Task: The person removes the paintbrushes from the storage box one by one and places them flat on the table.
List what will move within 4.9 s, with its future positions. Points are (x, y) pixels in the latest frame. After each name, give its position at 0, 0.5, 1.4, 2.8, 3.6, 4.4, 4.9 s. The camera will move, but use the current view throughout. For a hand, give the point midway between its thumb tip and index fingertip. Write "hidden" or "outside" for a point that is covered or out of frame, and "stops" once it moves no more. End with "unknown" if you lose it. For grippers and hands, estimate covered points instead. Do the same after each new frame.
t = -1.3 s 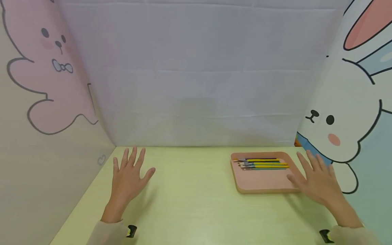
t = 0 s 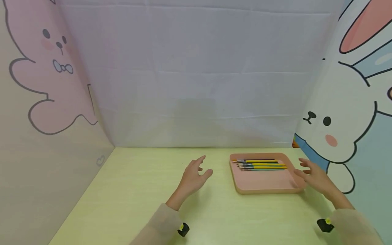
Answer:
pink plastic tray: (265, 173) (265, 173) (267, 173) (261, 173) (244, 174) (227, 175) (213, 176)
thin teal paintbrush: (263, 169) (263, 169) (263, 169) (258, 170) (242, 170) (227, 171) (214, 173)
yellow paintbrush: (263, 167) (263, 167) (263, 167) (258, 168) (243, 168) (227, 169) (215, 171)
left hand: (208, 163) (224, 167) (234, 175) (228, 175) (211, 175) (194, 177) (180, 179)
right hand: (296, 164) (297, 167) (297, 170) (290, 170) (273, 171) (255, 173) (242, 175)

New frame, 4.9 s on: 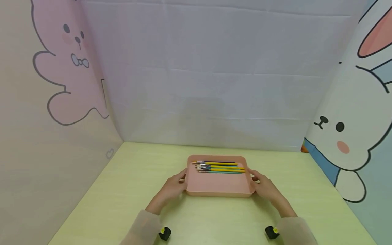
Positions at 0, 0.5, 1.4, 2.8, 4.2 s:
pink plastic tray: (219, 176) (213, 178) (209, 182) stops
thin teal paintbrush: (220, 172) (215, 174) (211, 180) stops
yellow paintbrush: (221, 170) (215, 171) (203, 176) stops
left hand: (186, 176) (180, 178) (176, 181) (180, 186) (180, 186)
right hand: (248, 176) (242, 179) (240, 184) (237, 179) (212, 176)

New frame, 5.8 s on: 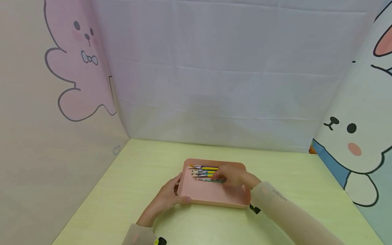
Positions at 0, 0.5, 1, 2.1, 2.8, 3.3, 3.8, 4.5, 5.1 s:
thin teal paintbrush: (217, 181) (218, 183) (218, 183) (254, 167) (276, 174) (277, 176) stops
right hand: (216, 182) (219, 182) (218, 182) (255, 167) (276, 174) (276, 177) (276, 176) (271, 170) (257, 163)

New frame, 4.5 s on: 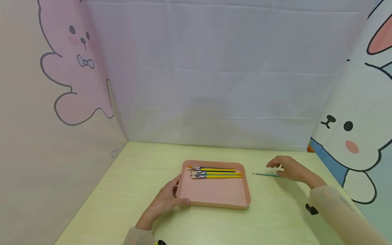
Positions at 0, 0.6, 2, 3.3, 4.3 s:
right hand: (270, 170) (255, 163) (219, 167) (216, 177) (217, 180)

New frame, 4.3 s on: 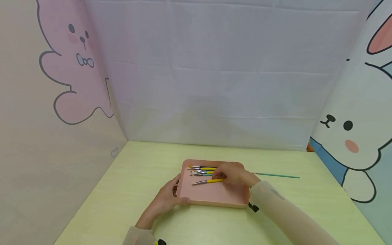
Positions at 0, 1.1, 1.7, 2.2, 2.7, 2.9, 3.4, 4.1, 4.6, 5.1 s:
yellow paintbrush: (217, 180) (226, 168) (250, 166) (263, 170) (274, 174) (275, 177) stops
right hand: (217, 179) (230, 169) (251, 167) (264, 171) (274, 175) (275, 177) (278, 179) (278, 179) (277, 176) (261, 168)

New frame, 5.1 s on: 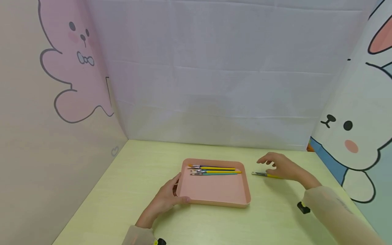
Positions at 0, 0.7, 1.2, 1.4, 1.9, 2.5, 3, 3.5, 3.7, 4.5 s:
right hand: (261, 167) (232, 161) (218, 165) (217, 169) (213, 174) (212, 176) (212, 178) (214, 179) (214, 179) (217, 179)

